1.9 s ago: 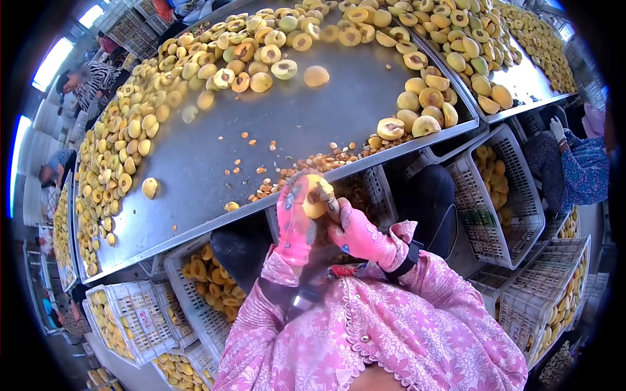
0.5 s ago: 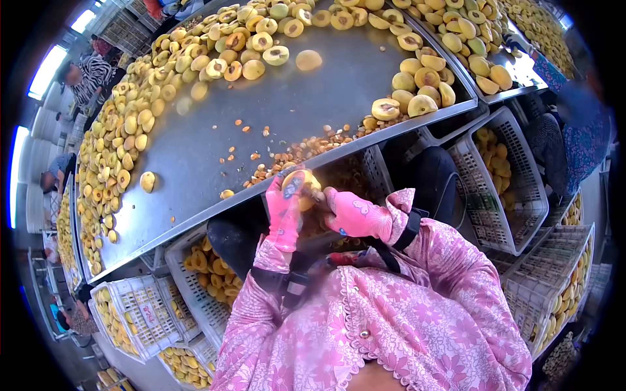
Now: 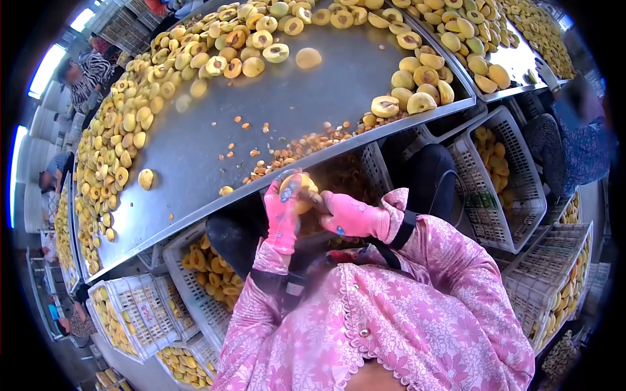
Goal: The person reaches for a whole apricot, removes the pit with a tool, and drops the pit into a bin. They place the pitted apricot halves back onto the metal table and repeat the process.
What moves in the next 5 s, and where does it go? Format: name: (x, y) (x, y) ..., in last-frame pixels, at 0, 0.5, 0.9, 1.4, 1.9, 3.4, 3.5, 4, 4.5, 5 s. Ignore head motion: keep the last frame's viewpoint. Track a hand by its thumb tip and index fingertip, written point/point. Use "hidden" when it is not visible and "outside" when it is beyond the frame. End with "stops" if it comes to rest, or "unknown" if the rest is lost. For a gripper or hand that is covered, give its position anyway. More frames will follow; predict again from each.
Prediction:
wooden-handled pitting tool: (315, 198) (310, 206) (310, 215) (321, 222) (323, 221) (332, 230) (315, 226) (254, 247) (305, 231) (532, 122)
yellow apricot half: (299, 192) (298, 195) (299, 201) (310, 208) (284, 207) (219, 297) (213, 291) (252, 248) (212, 277) hidden
left hand: (296, 178)/(297, 171) (302, 189)/(296, 181) (304, 193)/(299, 186) (319, 204)/(315, 194) (291, 202)/(284, 187) (230, 297)/(224, 291) (211, 290)/(212, 282) (253, 249)/(253, 236) (209, 279)/(199, 271) (98, 324)/(82, 294)
right hand: (323, 205)/(323, 215) (317, 219)/(321, 226) (317, 233)/(316, 230) (326, 246)/(332, 246) (337, 243)/(338, 244) (338, 245)/(338, 235) (318, 245)/(314, 232) (267, 267)/(258, 245) (313, 241)/(325, 237) (542, 159)/(528, 134)

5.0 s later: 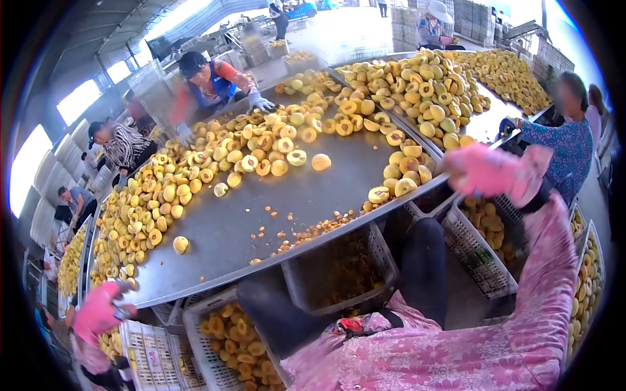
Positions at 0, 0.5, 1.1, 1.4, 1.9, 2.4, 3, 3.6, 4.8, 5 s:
wooden-handled pitting tool: (445, 167) (396, 111) (356, 90) (338, 106) (339, 93) (339, 119) (382, 117) (317, 159) (344, 190) (350, 187)
yellow apricot half: hidden hidden hidden hidden hidden hidden hidden hidden (337, 150) (337, 177)
bunch of apricot halves: (347, 117) (347, 117) (346, 124) (337, 133) (350, 145) (338, 160) (362, 161) (288, 197) (287, 207) (287, 207)
left hand: (132, 314)/(126, 288) (272, 176)/(268, 162) (308, 120)/(304, 114) (303, 112)/(300, 109) (342, 107)/(336, 98) (332, 132)/(335, 125) (380, 109)/(373, 107) (312, 158)/(316, 151) (340, 148)/(337, 151) (340, 176)/(336, 168)
right hand: (458, 185)/(446, 175) (402, 124)/(401, 118) (357, 100)/(356, 93) (347, 110)/(342, 105) (344, 100)/(345, 99) (342, 123)/(341, 120) (383, 124)/(384, 115) (319, 166)/(316, 160) (342, 191)/(335, 190) (340, 190)/(339, 183)

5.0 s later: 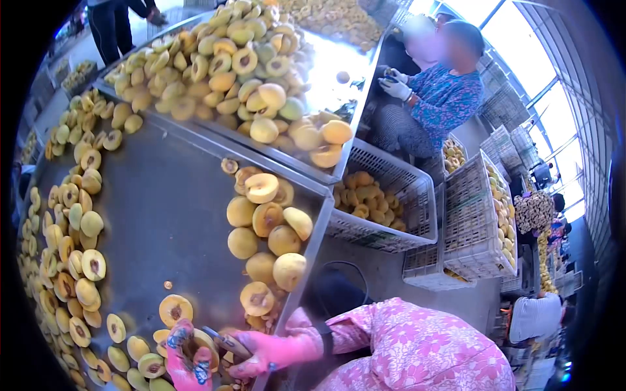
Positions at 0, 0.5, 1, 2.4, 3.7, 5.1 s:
wooden-handled pitting tool: (231, 345) outside outside outside outside outside
yellow apricot half: (203, 350) outside outside outside outside outside
left hand: (208, 348)/(186, 331) outside outside outside outside outside/(278, 388)
right hand: (232, 372)/(210, 347) outside outside outside outside outside

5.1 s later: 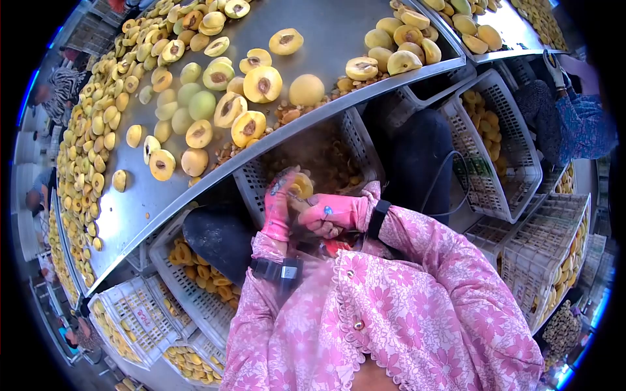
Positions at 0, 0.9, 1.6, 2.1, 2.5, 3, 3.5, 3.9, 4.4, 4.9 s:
wooden-handled pitting tool: (299, 204) (308, 192) (302, 197) (309, 165) (316, 201) (313, 193) (311, 199) (312, 207) (313, 209) (316, 217)
orange-yellow apricot half: (195, 161) (193, 164) (265, 188) (301, 205) (283, 194) (290, 193) (295, 195) (297, 196) (303, 197) (309, 207)
left hand: (294, 173)/(298, 170) (199, 149)/(181, 151) (233, 175)/(257, 156) (294, 201)/(295, 177) (260, 179)/(277, 167) (268, 175)/(280, 166) (293, 173)/(292, 172) (299, 178)/(298, 175) (304, 177)/(304, 177) (311, 188)/(312, 187)
right hand: (304, 221)/(315, 222) (310, 208)/(317, 201) (301, 224)/(306, 204) (315, 193)/(308, 162) (323, 223)/(323, 211) (318, 216)/(320, 202) (320, 214)/(324, 213) (319, 227)/(325, 226) (316, 230)/(322, 227) (320, 236)/(329, 241)

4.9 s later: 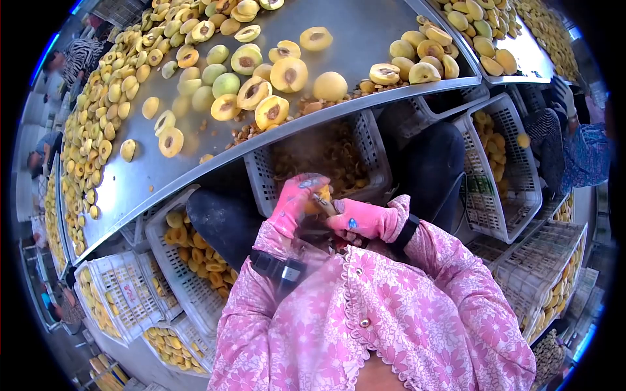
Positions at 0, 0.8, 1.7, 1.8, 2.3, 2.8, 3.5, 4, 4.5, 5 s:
wooden-handled pitting tool: (326, 205) (327, 205) (329, 202) (330, 203) hidden hidden (313, 176) (313, 144) (320, 148) (337, 169)
orange-yellow apricot half: (318, 197) (321, 198) (322, 192) (321, 190) (317, 194) (176, 226) hidden hidden hidden hidden
yellow apricot half: (170, 142) (170, 142) (170, 142) (170, 142) (170, 142) (170, 142) (194, 134) (274, 158) (317, 190) (311, 162)
left hand: (323, 179)/(324, 178) (324, 180)/(329, 180) (318, 174)/(325, 179) (315, 173)/(321, 178) (308, 179)/(313, 183) (167, 207)/(167, 205) (195, 132)/(185, 126) (275, 160)/(264, 141) (291, 160)/(319, 164) (279, 162)/(309, 148)
right hand: (328, 224)/(336, 230) (329, 222)/(344, 225) (337, 213)/(339, 207) (337, 212)/(340, 205) (342, 195)/(347, 197) (355, 211)/(355, 200) (318, 195)/(319, 182) (298, 173)/(306, 145) (325, 179)/(320, 157) (335, 187)/(328, 178)

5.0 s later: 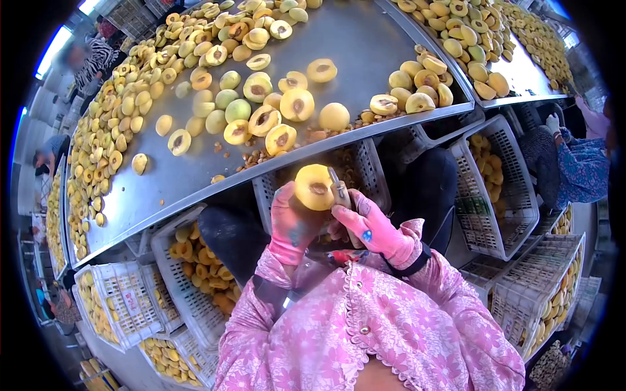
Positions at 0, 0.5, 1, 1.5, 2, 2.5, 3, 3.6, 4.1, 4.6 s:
wooden-handled pitting tool: (339, 193) (336, 204) (331, 203) (330, 209) (329, 214) (329, 214) (328, 212) (327, 198) (330, 204) (320, 195)
yellow apricot half: (316, 187) (302, 195) (310, 196) (316, 201) (316, 205) (319, 201) (321, 201) (325, 183) (185, 231) hidden
left hand: (288, 186)/(315, 174) (285, 181)/(301, 173) (291, 185)/(301, 171) (311, 186)/(310, 177) (319, 193)/(315, 184) (322, 189)/(324, 179) (322, 187)/(325, 180) (313, 176)/(315, 168) (180, 213)/(177, 213) (185, 130)/(178, 136)
right hand: (337, 208)/(331, 200) (338, 224)/(341, 212) (332, 221)/(337, 211) (331, 226)/(336, 220) (331, 232)/(334, 230) (327, 231)/(333, 233) (327, 227)/(333, 230) (328, 214)/(328, 218) (327, 219)/(333, 221) (316, 208)/(322, 208)

